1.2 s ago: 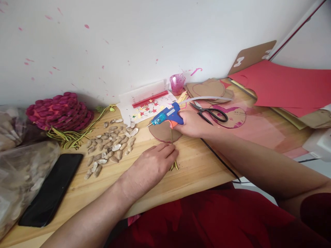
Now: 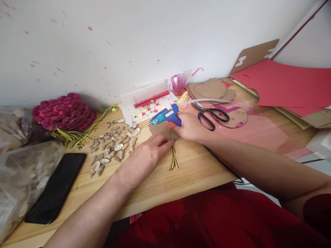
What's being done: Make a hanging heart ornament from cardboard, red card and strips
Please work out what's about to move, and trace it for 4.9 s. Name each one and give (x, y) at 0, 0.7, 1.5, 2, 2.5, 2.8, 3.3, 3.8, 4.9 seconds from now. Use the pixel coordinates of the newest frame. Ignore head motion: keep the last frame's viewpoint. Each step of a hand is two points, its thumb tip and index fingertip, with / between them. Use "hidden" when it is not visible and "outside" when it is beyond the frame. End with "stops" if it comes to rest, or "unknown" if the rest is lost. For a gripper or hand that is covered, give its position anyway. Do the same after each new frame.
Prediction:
blue hot glue gun: (169, 116) (168, 115) (183, 105) (200, 136) (195, 135) (195, 134) (194, 132) (195, 126) (195, 133)
left hand: (162, 150)/(176, 143) (164, 152)/(176, 150) (163, 151)/(176, 148) (166, 151)/(175, 149) stops
right hand: (172, 125)/(174, 125) (171, 125)/(174, 125) (180, 124)/(185, 120) (198, 138)/(202, 146) (195, 138)/(198, 145) (195, 138)/(196, 144) (194, 135)/(195, 142) (194, 130)/(193, 134) (194, 136)/(195, 141)

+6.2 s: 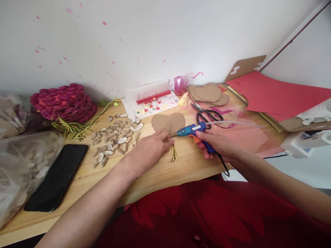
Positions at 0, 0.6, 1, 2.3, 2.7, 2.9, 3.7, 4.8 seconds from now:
blue hot glue gun: (195, 130) (195, 129) (194, 126) (191, 122) (194, 123) (192, 123) (191, 125) (188, 127)
right hand: (195, 132)/(193, 138) (195, 131)/(193, 137) (193, 128)/(191, 132) (190, 125)/(189, 128) (190, 127)/(194, 133) (188, 129)/(197, 134) (189, 132)/(199, 138) (187, 133)/(193, 136)

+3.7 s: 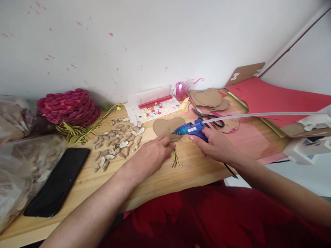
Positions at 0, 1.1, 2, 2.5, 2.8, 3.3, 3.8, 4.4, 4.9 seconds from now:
blue hot glue gun: (192, 130) (189, 132) (186, 127) (186, 124) (193, 129) (193, 128) (192, 121) (192, 125) (191, 121)
right hand: (190, 137)/(200, 143) (188, 138)/(194, 141) (186, 134)/(192, 137) (186, 130)/(193, 136) (189, 134)/(194, 141) (190, 131)/(193, 135) (189, 124)/(191, 128) (189, 127)/(192, 131) (189, 123)/(188, 125)

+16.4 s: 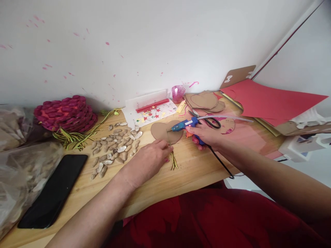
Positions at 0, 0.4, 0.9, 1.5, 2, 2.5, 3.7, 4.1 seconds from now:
blue hot glue gun: (188, 125) (187, 125) (188, 123) (193, 126) (193, 129) (193, 134) (192, 131) (191, 131)
right hand: (186, 127)/(185, 131) (186, 128)/(187, 132) (186, 125)/(186, 130) (190, 129)/(194, 134) (191, 132)/(194, 137) (190, 137)/(195, 144) (189, 134)/(194, 141) (189, 134)/(194, 141)

